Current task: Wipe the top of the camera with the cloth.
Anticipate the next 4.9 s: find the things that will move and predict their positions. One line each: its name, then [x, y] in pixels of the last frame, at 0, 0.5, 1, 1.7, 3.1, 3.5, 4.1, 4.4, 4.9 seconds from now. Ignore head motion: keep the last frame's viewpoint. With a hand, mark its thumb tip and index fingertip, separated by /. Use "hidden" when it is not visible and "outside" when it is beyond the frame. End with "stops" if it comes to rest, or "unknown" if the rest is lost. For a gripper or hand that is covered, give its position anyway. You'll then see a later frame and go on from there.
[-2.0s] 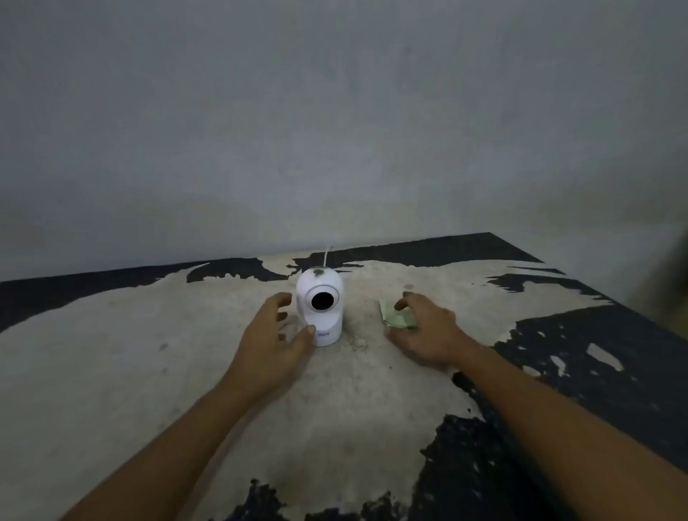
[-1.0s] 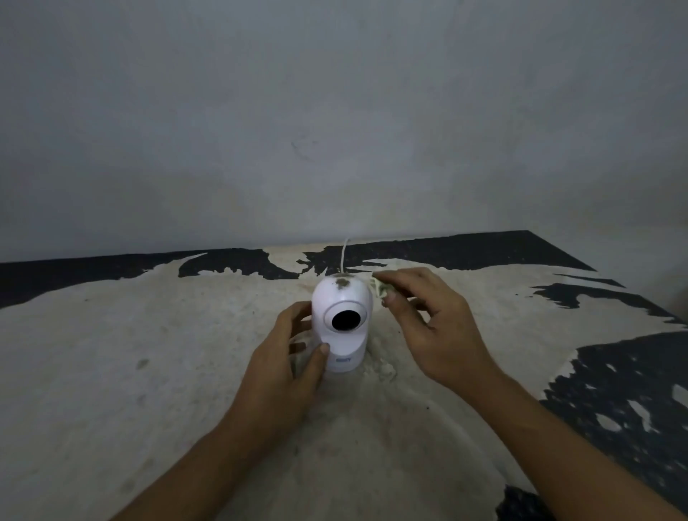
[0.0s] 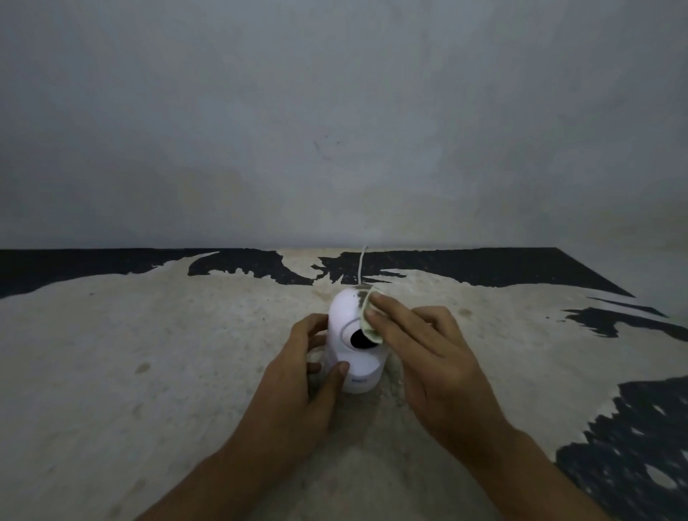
light green cloth: [370, 320] [389, 307] [386, 305] [386, 314] [395, 304] [397, 306] [388, 309] [399, 321] [387, 319]
right hand: [396, 339]/[382, 305] [411, 327]/[397, 294] [420, 327]/[398, 295] [411, 334]/[389, 307] [409, 326]/[398, 289] [406, 321]/[392, 288] [408, 327]/[397, 289] [416, 337]/[404, 307] [395, 336]/[392, 302]

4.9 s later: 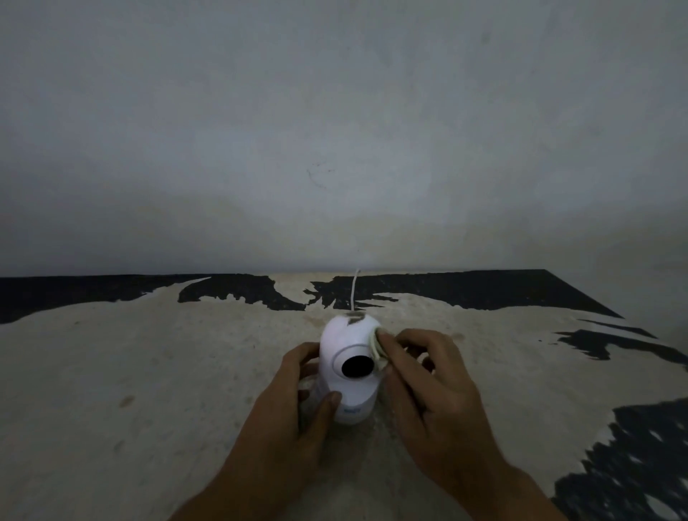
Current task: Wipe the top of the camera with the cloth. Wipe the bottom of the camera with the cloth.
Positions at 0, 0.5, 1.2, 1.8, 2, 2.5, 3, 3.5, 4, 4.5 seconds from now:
light green cloth: [378, 346] [354, 346] [346, 355] [390, 332] [393, 343] [390, 359] [398, 390] [381, 435] [362, 446] [371, 440]
left hand: [347, 385]/[322, 337] [346, 384]/[324, 338] [334, 380]/[321, 341] [340, 381]/[319, 337] [348, 385]/[323, 337] [348, 387]/[323, 337] [345, 390]/[325, 340] [346, 401]/[328, 343] [343, 399]/[333, 349] [342, 391]/[332, 353]
right hand: [386, 364]/[383, 328] [355, 376]/[361, 331] [337, 392]/[328, 339] [365, 361]/[373, 318] [395, 351]/[394, 332] [393, 370]/[388, 364] [387, 379]/[388, 376] [364, 400]/[377, 408] [349, 406]/[360, 415] [365, 399]/[379, 416]

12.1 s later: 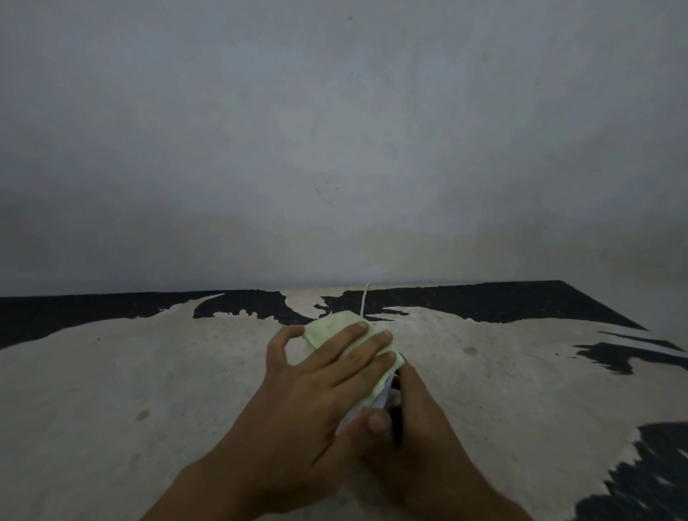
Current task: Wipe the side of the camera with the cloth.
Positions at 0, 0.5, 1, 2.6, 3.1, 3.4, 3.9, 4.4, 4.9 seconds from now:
light green cloth: [346, 342] [379, 341] [388, 363] hidden hidden hidden [363, 313] [377, 328] [358, 371]
left hand: [384, 392]/[399, 349] [378, 358]/[396, 323] [417, 408]/[410, 331] unknown

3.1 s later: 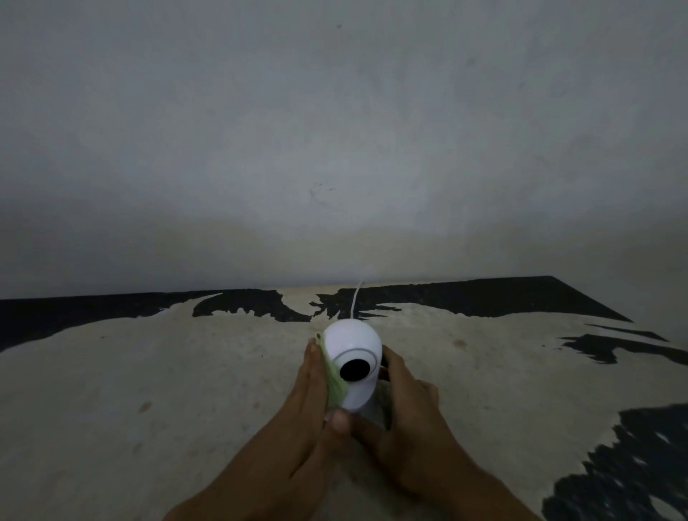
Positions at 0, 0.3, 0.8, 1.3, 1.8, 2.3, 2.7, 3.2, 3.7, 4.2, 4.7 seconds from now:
light green cloth: hidden hidden [350, 305] [364, 319] [348, 361] [343, 387] [346, 379] [354, 360] [325, 388] [359, 389] [349, 374]

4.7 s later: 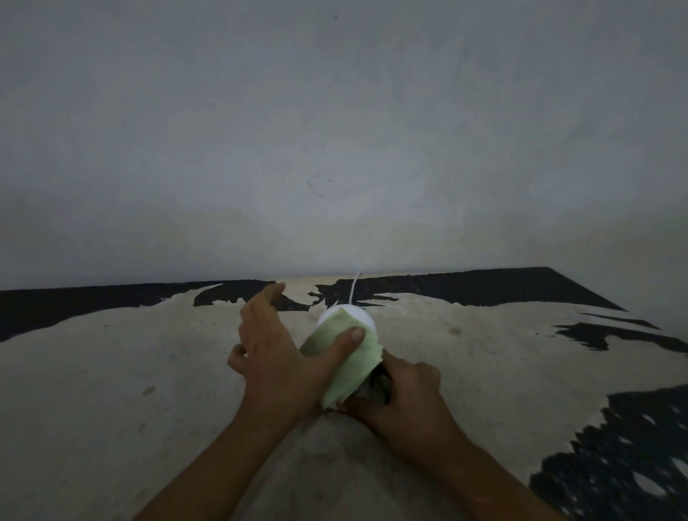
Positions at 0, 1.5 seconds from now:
light green cloth: [344, 357] [457, 391]
left hand: [362, 336]/[288, 284] [422, 370]/[443, 365]
right hand: [332, 400]/[346, 358] [477, 375]/[473, 373]

